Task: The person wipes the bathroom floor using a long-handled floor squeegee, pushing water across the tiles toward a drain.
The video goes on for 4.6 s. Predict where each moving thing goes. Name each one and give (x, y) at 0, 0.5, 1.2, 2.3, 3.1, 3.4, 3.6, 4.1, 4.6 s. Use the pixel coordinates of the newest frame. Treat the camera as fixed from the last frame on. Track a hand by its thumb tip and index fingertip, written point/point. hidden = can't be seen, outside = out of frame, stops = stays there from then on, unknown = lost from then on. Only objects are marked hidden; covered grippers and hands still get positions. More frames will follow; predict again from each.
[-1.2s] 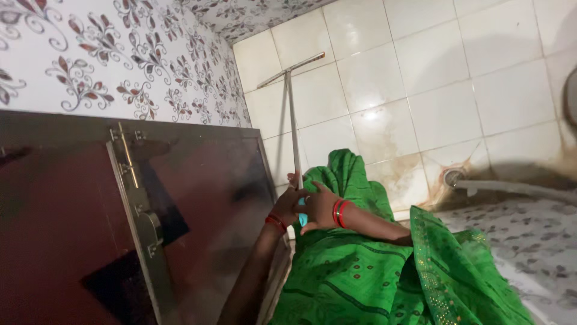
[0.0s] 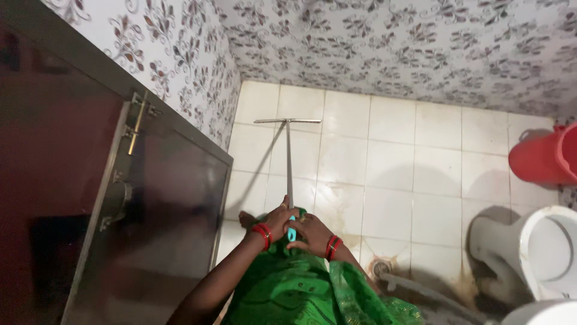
long-handled floor squeegee: (289, 166) (295, 153) (298, 160) (307, 171) (307, 171) (308, 178) (309, 177) (316, 175) (320, 161)
left hand: (286, 223)/(295, 218) (289, 213)/(297, 207) (289, 219)/(297, 215) (301, 235)/(308, 234) (297, 236)/(303, 230) (296, 236)/(310, 228) (298, 246)/(307, 239) (304, 241)/(312, 235) (303, 223)/(308, 217)
right hand: (288, 248)/(289, 232) (290, 233)/(291, 216) (286, 239)/(289, 224) (298, 262)/(299, 246) (292, 261)/(294, 244) (295, 263)/(298, 244) (292, 270)/(295, 253) (296, 261)/(300, 247) (295, 238)/(300, 227)

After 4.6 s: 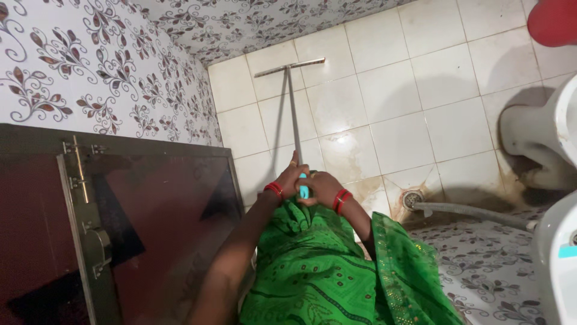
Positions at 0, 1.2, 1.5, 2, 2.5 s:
long-handled floor squeegee: (294, 117) (318, 129) (314, 115) (317, 121) (323, 144)
left hand: (305, 184)/(307, 176) (330, 202)/(330, 197) (318, 185)/(322, 180) (322, 187)/(325, 187) (325, 203)/(330, 203)
right hand: (300, 202)/(301, 189) (323, 225)/(324, 208) (314, 205)/(315, 191) (316, 212)/(316, 199) (322, 231)/(322, 214)

